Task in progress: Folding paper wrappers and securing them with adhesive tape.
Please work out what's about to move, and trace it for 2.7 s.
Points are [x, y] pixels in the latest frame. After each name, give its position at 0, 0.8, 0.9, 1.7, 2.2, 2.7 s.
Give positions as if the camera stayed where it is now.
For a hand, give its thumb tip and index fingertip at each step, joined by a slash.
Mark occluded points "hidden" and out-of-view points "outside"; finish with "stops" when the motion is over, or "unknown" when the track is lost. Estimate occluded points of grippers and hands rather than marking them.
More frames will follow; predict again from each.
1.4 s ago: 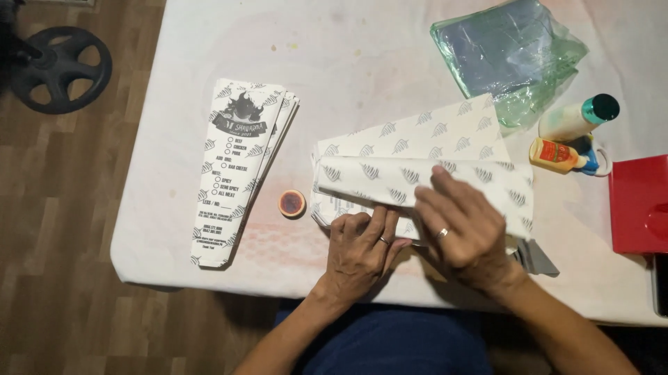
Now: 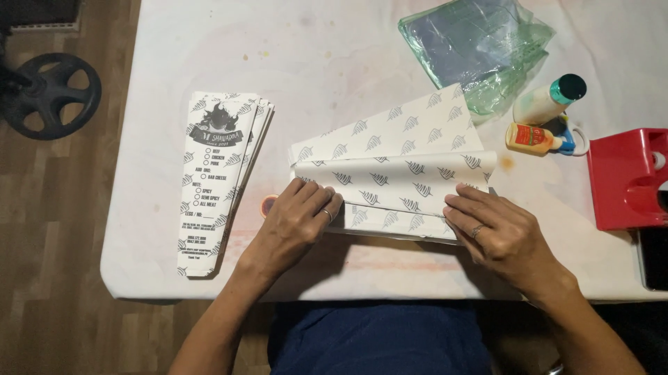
left hand: [322, 195]/[335, 197] [335, 198]/[351, 199] [341, 196]/[351, 199] [400, 245]/[397, 203] [389, 235]/[386, 221] [381, 238]/[398, 220]
right hand: [452, 221]/[445, 213] [465, 230]/[460, 219] [464, 231]/[459, 219] [430, 228]/[445, 225] [268, 228]/[255, 222] [348, 191]/[331, 172]

